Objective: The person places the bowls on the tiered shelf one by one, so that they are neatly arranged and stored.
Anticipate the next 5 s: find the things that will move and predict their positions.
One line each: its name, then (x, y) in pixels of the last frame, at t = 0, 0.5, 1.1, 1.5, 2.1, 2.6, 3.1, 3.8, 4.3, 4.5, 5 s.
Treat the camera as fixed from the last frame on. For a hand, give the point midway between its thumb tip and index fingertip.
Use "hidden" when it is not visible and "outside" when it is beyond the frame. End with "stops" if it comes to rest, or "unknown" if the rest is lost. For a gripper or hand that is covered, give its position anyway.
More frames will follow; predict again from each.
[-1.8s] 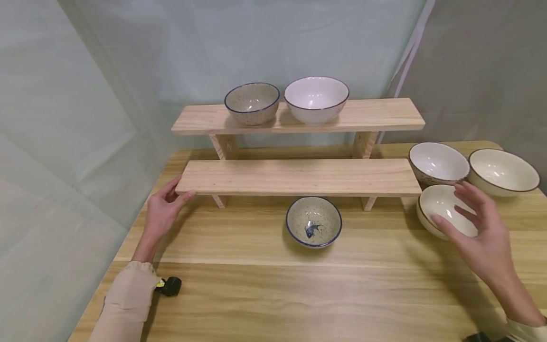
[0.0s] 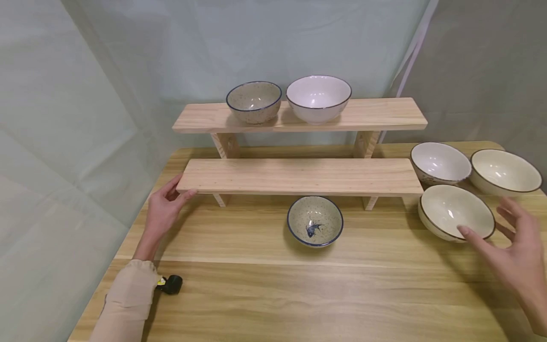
cream bowl with brown rim: (456, 214) (456, 214) (456, 214) (456, 214) (455, 214) (455, 214) (456, 214) (458, 215) (463, 214) (465, 213) (470, 210)
right hand: (475, 212) (470, 216) (458, 216) (460, 215) (461, 216) (461, 217) (460, 217) (463, 219) (469, 218) (471, 217) (478, 216)

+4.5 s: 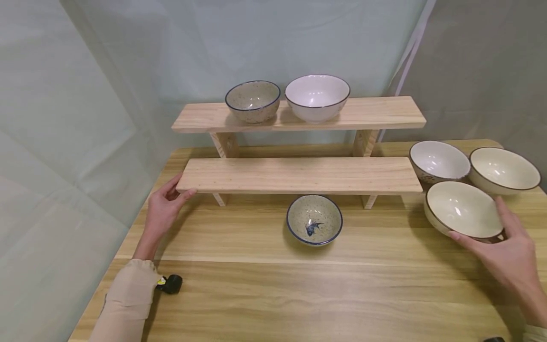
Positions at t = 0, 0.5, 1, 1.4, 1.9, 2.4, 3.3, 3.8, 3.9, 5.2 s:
cream bowl with brown rim: (463, 211) (468, 208) (469, 203) (468, 199) (464, 192) (457, 184) (446, 169) (439, 158) (436, 156) (421, 135)
right hand: (470, 215) (477, 214) (477, 208) (476, 205) (472, 197) (466, 191) (452, 175) (444, 164) (442, 161) (428, 139)

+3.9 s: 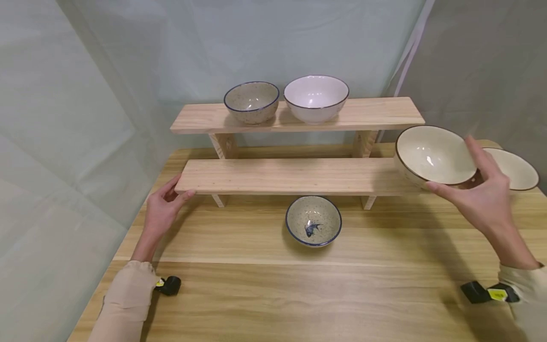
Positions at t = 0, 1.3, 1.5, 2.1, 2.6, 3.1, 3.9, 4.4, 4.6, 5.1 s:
cream bowl with brown rim: (435, 157) (420, 136) (417, 133) (413, 124) (410, 119) (408, 111) (399, 105) (396, 100) (395, 100) (390, 97)
right hand: (441, 162) (427, 140) (424, 136) (420, 125) (415, 119) (413, 111) (404, 102) (402, 97) (400, 97) (396, 93)

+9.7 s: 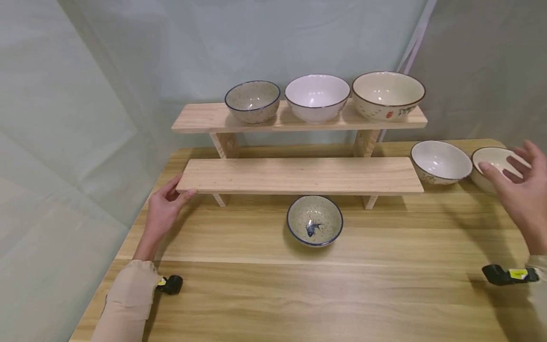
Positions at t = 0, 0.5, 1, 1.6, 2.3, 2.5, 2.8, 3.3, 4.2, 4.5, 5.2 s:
right hand: (500, 153) (510, 161) (513, 164) (517, 167) (510, 169) (505, 170) (503, 171) (506, 171) stops

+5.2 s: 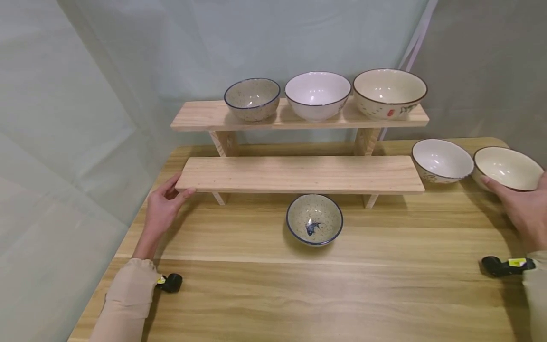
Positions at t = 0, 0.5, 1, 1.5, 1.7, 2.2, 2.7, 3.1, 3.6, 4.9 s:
cream bowl with brown rim: (509, 170) (510, 172) (514, 170) (515, 167) (517, 166) (516, 164) (508, 161) (496, 163) (481, 165) (431, 173)
right hand: (510, 173) (511, 175) (514, 173) (514, 171) (515, 169) (516, 167) (507, 167) (507, 168) (494, 170) (438, 181)

